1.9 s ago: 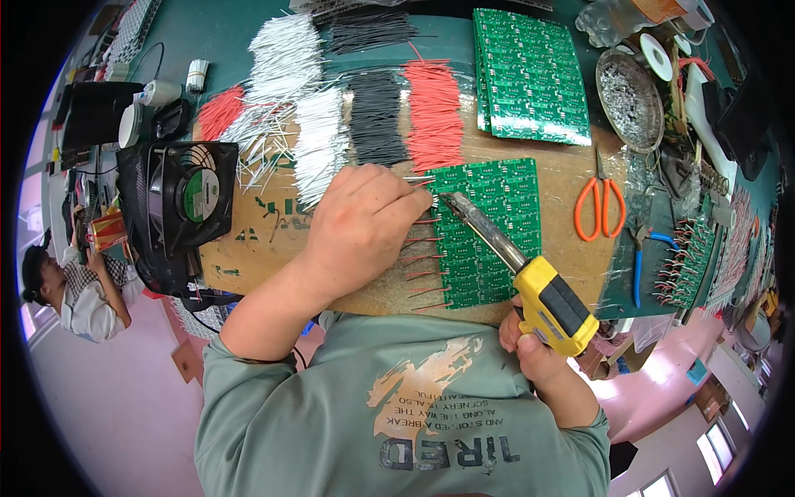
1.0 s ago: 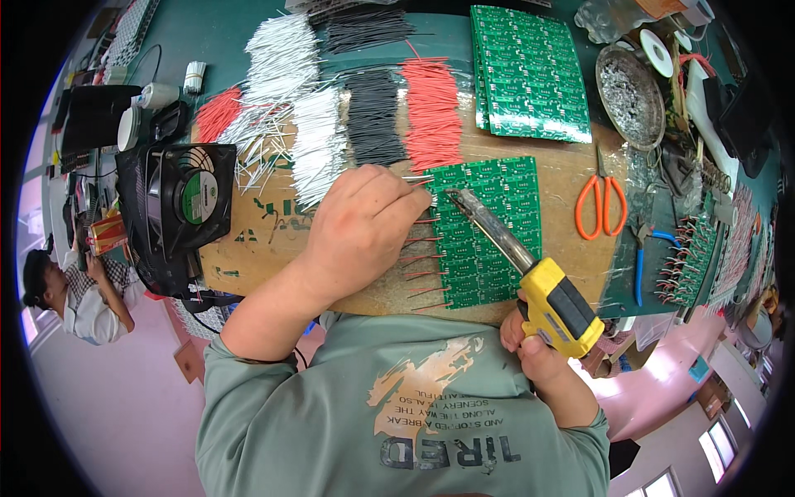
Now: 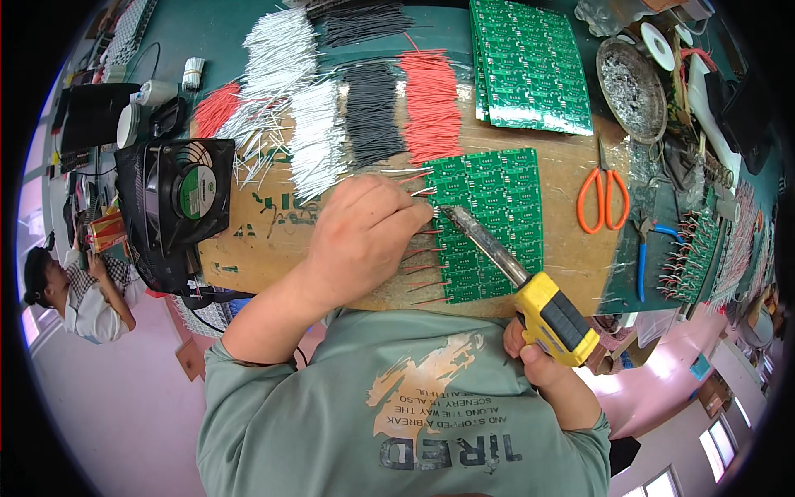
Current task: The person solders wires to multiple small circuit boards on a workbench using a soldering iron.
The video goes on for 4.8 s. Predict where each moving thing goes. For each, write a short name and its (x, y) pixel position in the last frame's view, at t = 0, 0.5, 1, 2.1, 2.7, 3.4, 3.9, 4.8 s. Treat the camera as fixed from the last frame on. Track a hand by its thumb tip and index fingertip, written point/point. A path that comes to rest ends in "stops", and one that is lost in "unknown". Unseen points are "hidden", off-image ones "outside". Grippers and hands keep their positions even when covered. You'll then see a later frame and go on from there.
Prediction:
yellow soldering gun: (543, 306) (545, 303) (549, 304) (544, 322) (543, 317) (557, 322) (550, 337) (541, 332)
left hand: (407, 225)/(425, 210) (406, 224)/(427, 210) (406, 223)/(427, 209) (408, 244)/(429, 230) (405, 242)/(430, 228) (407, 243)/(427, 230) (413, 252)/(431, 241) (410, 260)/(434, 246)
right hand: (511, 347)/(512, 344) (510, 354)/(510, 310) (513, 354)/(511, 306) (510, 360)/(516, 351) (514, 355)/(516, 353) (524, 370)/(519, 346) (525, 376)/(523, 354) (514, 369)/(524, 361)

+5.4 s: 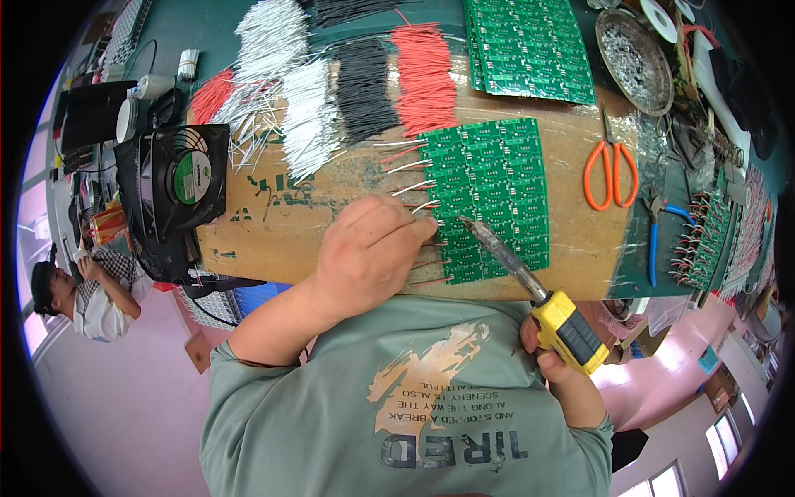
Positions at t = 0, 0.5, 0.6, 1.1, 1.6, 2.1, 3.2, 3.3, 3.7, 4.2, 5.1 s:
yellow soldering gun: (560, 321) (560, 329) (556, 333) (552, 328) (549, 326) (558, 328) (562, 323) (563, 323) (562, 325) (562, 328) (551, 335)
short white wire: (439, 222) (417, 224) stops
short white wire: hidden hidden (440, 242) (442, 241) (441, 241) (441, 239) (423, 243) stops
small bunch of white wires: hidden hidden hidden hidden hidden hidden hidden hidden (320, 167) (377, 214) (442, 256)
left hand: (409, 238)/(432, 223) (411, 242)/(430, 230) (416, 250)/(433, 239) (423, 247)/(433, 239) (421, 247)/(434, 239) (421, 246)/(433, 240) (303, 147)/(301, 138) (305, 149)/(301, 142) (310, 159)/(303, 156) (356, 225)/(365, 212) (418, 272)/(438, 258)

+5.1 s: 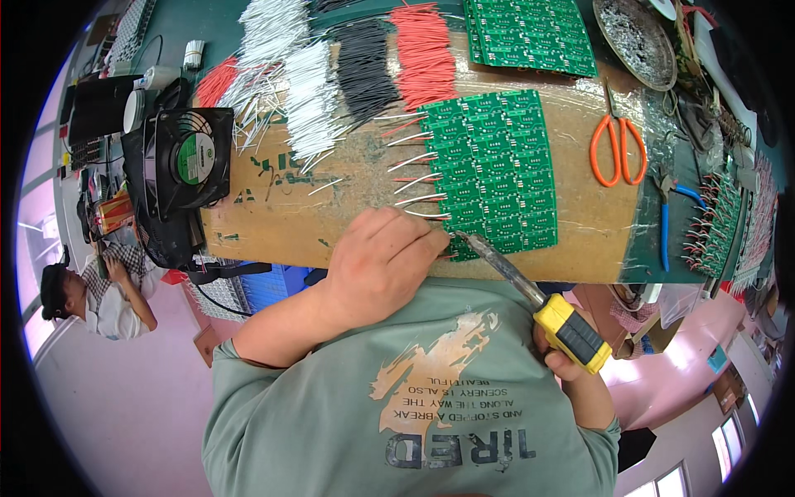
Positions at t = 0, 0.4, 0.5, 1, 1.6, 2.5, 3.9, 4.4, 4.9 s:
yellow soldering gun: (562, 322) (558, 322) (562, 322) (565, 324) (566, 338) (563, 333) (655, 237) stops
small bunch of white wires: (447, 235) (447, 235) (447, 235) (447, 234) (451, 254) (451, 251) hidden hidden hidden
left hand: (424, 253)/(443, 237) (423, 253)/(444, 236) (424, 253)/(443, 236) (423, 252)/(442, 236) (426, 269)/(445, 256) (427, 266)/(445, 253) (321, 161)/(322, 151) (421, 88)/(414, 82) (416, 83)/(408, 84)
right hand: (537, 366)/(533, 327) (535, 366)/(533, 324) (536, 364)/(536, 331) (538, 362)/(544, 343) (542, 376)/(537, 338) (539, 371)/(542, 340) (633, 296)/(611, 225) (636, 286)/(610, 215) (639, 287)/(610, 216)

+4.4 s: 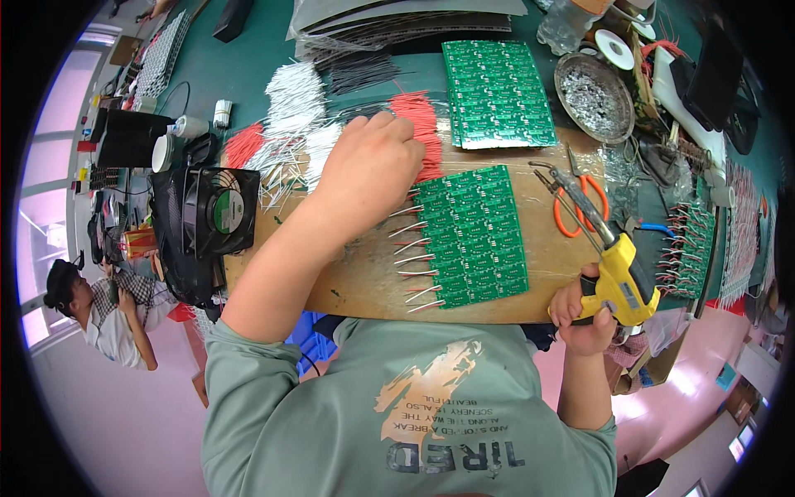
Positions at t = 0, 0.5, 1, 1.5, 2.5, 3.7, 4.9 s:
yellow soldering gun: (620, 267) (620, 268) (622, 268) (621, 268) (557, 367) (549, 376) (572, 365)
small bunch of red wires: hidden hidden (421, 162) (432, 171) (465, 303) stops
left hand: (416, 165)/(410, 159) (412, 161)/(405, 161) (407, 161)/(401, 156) (421, 172)/(423, 164) (439, 315)/(459, 300) stops
right hand: (605, 317)/(581, 260) (607, 318)/(579, 261) (605, 322)/(580, 260) (605, 321)/(578, 259) (530, 401)/(531, 382) (523, 407)/(526, 377) (538, 394)/(539, 383)

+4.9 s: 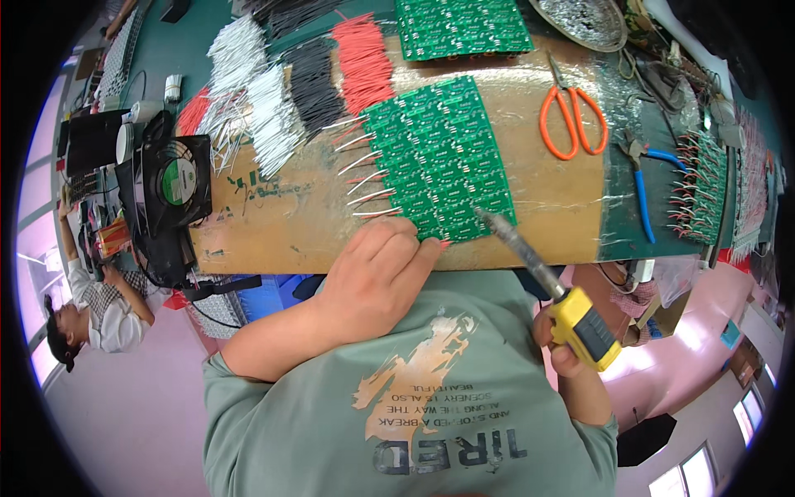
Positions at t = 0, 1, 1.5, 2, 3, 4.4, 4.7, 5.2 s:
yellow soldering gun: (576, 317) hidden hidden hidden (566, 333) (574, 329) stops
right hand: (538, 351)/(539, 338) (756, 360)/(767, 297) unknown

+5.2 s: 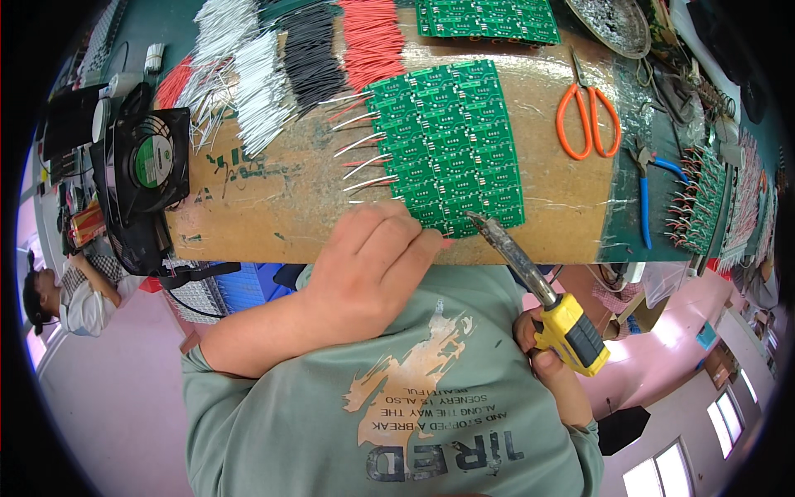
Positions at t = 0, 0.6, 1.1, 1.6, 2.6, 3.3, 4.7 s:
yellow soldering gun: (569, 324) (555, 324) (559, 322) (565, 323) (555, 311) (554, 310) (561, 299)
small bunch of red wires: (445, 241) (438, 219) (440, 219) (441, 219) (439, 197) (436, 198) (432, 180)
left hand: (420, 259)/(434, 230) (403, 245)/(431, 217) (403, 242)/(432, 218) (403, 243)/(432, 218) (405, 221)/(429, 194) (402, 223)/(426, 195) (398, 205)/(422, 178)
right hand: (536, 359)/(528, 333) (518, 354)/(528, 345) (518, 354)/(528, 345) (529, 354)/(529, 342) (521, 344)/(523, 332) (514, 340)/(522, 332) (524, 332)/(522, 321)

